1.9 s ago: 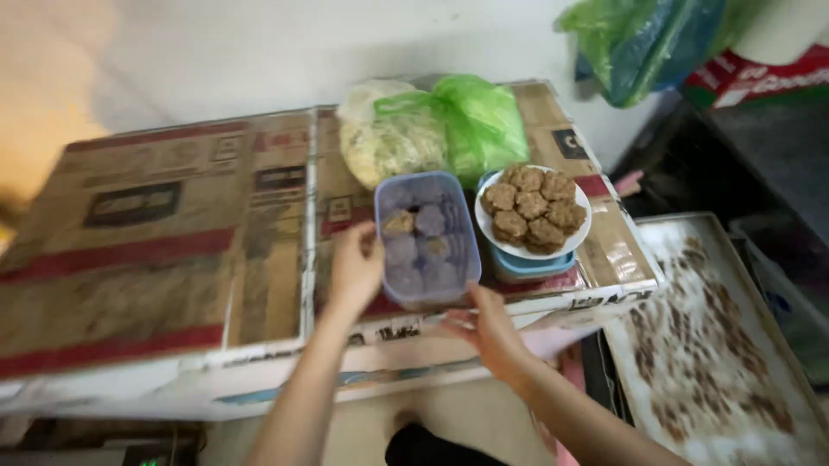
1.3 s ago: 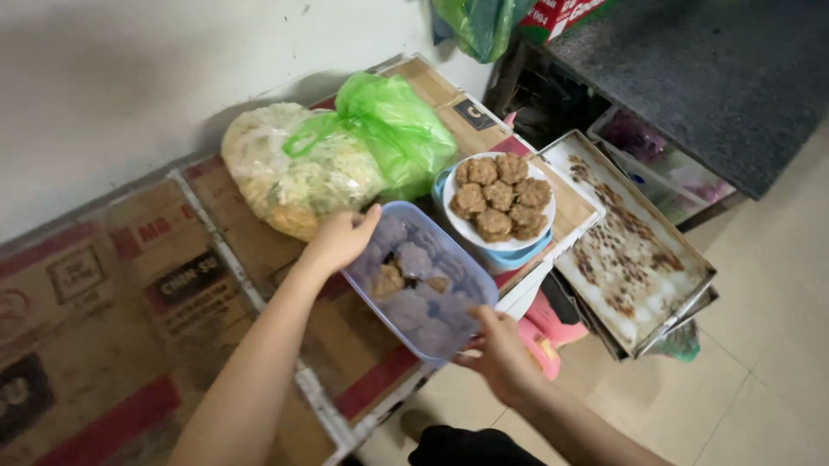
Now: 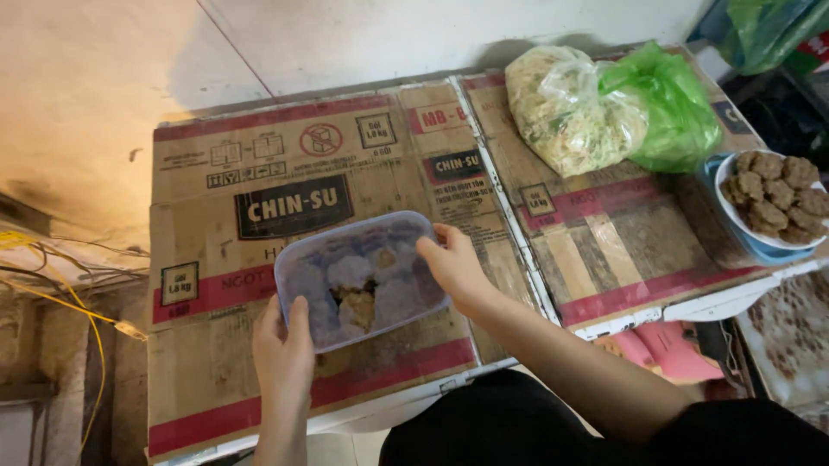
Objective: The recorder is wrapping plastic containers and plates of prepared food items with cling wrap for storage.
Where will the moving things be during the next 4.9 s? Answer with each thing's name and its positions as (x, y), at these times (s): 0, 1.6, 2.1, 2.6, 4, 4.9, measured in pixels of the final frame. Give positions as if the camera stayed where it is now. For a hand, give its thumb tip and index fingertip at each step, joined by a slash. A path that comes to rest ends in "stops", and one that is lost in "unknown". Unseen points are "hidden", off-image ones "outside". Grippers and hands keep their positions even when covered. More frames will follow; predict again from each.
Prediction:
translucent purple lid: (364, 278) (284, 197) hidden hidden (578, 255) (578, 255)
green cling wrap dispenser box: hidden hidden outside outside outside (319, 193)
left hand: (299, 305)/(293, 295) (228, 279)/(236, 269) unknown
right hand: (424, 244)/(424, 230) (361, 107)/(374, 101) (705, 122)/(695, 114) outside outside (478, 181)/(489, 173)

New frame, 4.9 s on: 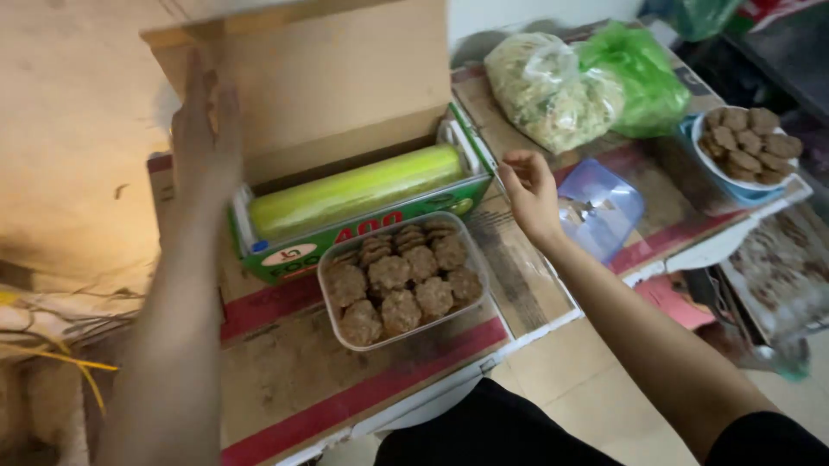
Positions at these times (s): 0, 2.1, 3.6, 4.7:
translucent purple lid: (593, 211) (593, 211) (590, 218) (418, 266)
green cling wrap dispenser box: (356, 194) (357, 168) stops
sheet of clear cling film: hidden (395, 285) (388, 263) (397, 263)
right hand: (499, 166)/(507, 158) (644, 178)/(641, 194) (623, 260)/(621, 270) (468, 292)/(466, 301)

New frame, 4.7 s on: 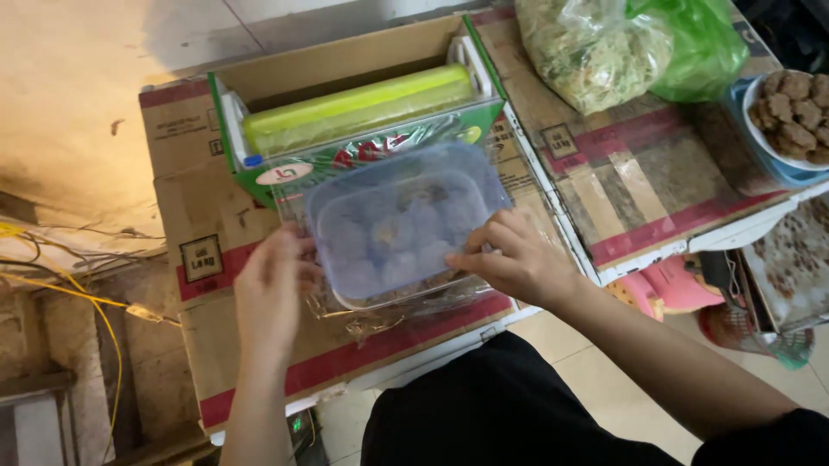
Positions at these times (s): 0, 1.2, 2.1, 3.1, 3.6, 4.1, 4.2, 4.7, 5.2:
translucent purple lid: (407, 223) (405, 240) (401, 236) (395, 229) (385, 233) (387, 232) (386, 231) (388, 232) (391, 226)
left hand: (283, 235)/(297, 229) (331, 270)/(318, 255) (373, 236)/(359, 193) (414, 257)/(372, 197) (340, 226)/(337, 186) (375, 228)/(346, 190) (386, 229)/(347, 190) (397, 238)/(344, 189) (398, 234)/(357, 184)
right hand: (459, 254)/(456, 263) (469, 290)/(445, 281) (416, 215)/(420, 164) (416, 277)/(419, 179) (419, 282)/(418, 184) (421, 290)/(414, 189) (421, 290)/(414, 189) (420, 289)/(414, 188) (408, 249)/(418, 167)

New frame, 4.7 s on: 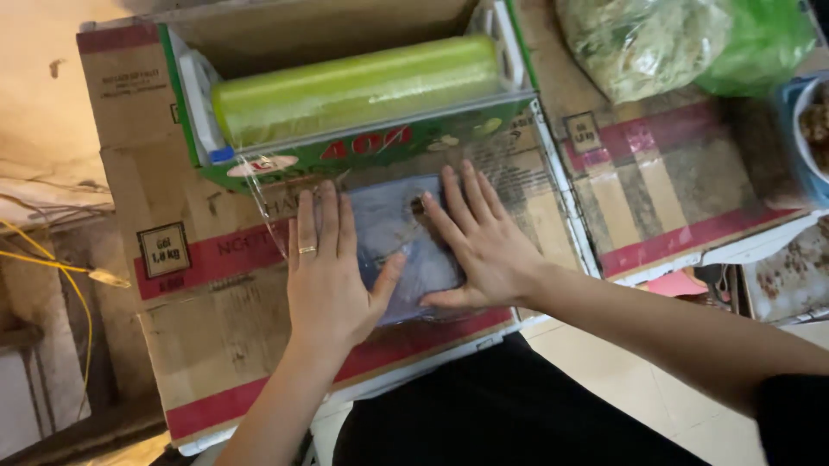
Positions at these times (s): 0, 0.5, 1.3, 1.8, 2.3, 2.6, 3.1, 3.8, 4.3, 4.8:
sheet of clear cling film: (391, 217) (391, 217) (391, 217) (391, 217) (388, 206) (387, 202) (382, 204) (395, 212) (403, 235) (403, 238)
left hand: (405, 258)/(346, 196) (408, 252)/(362, 190) (376, 246)/(333, 191) (385, 256)/(321, 200) (246, 153)/(253, 157) (238, 152)/(249, 158) (239, 154)/(243, 157) (250, 173)/(250, 177) (291, 242)/(290, 244) (281, 270)/(267, 249)
right hand: (427, 312)/(427, 195) (418, 269)/(435, 173) (429, 238)/(451, 162) (440, 244)/(457, 167) (252, 152)/(246, 136) (203, 141)/(218, 138) (503, 80)/(513, 73) (512, 114)/(514, 113) (493, 189)/(494, 194) (515, 210)/(511, 188)

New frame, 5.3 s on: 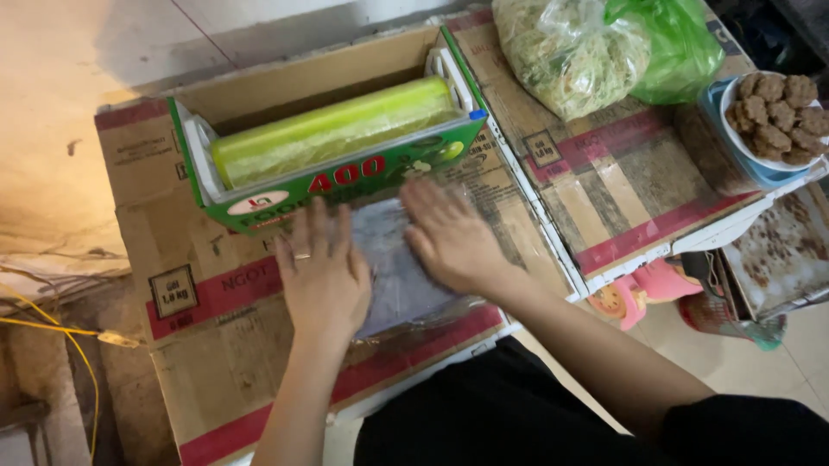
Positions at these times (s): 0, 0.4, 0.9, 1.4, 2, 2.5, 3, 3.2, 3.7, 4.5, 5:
sheet of clear cling film: (389, 264) (391, 263) (389, 262) (392, 268) (395, 271) (395, 271) (395, 281) (398, 283) (399, 277) (391, 270) (393, 267)
left hand: (353, 246)/(346, 204) (287, 243)/(277, 249) (283, 241)/(293, 248) (317, 271)/(312, 251) (295, 280)/(284, 268) (309, 321)/(295, 307) (326, 340)/(322, 330) (338, 340)/(334, 334) (338, 379)/(354, 336) (335, 323)/(338, 318) (322, 297)/(327, 287)
right hand: (405, 228)/(401, 190) (484, 175)/(469, 184) (469, 182)/(450, 193) (466, 222)/(455, 199) (459, 225)/(456, 197) (501, 240)/(493, 233) (500, 278)/(500, 287) (494, 291)/(494, 286) (513, 312)/(474, 291) (477, 263)/(475, 266) (484, 277)/(485, 263)

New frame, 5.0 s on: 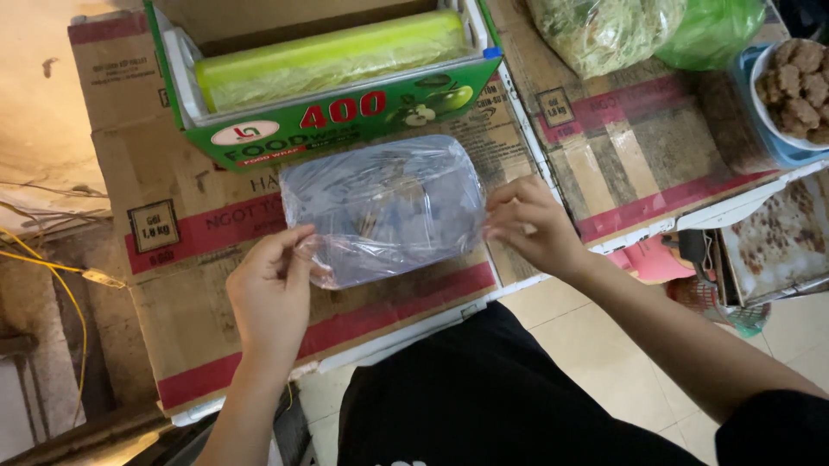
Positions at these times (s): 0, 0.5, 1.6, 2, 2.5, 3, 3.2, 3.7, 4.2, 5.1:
left hand: (309, 242)/(315, 231) (297, 235)/(297, 224) (321, 192)/(316, 185) (375, 212)/(364, 210) (367, 207)/(355, 205) (364, 202)/(353, 204) (359, 196)/(340, 176) (428, 221)/(408, 171) (435, 207)/(414, 159) (483, 153)/(471, 152)
right hand: (482, 237)/(484, 222) (483, 188)/(485, 180) (472, 152)/(474, 150) (419, 230)/(424, 207) (403, 223)/(409, 218) (430, 209)/(442, 202) (427, 205)/(440, 195) (461, 162)/(469, 142) (461, 205)/(487, 166) (479, 190)/(478, 183)

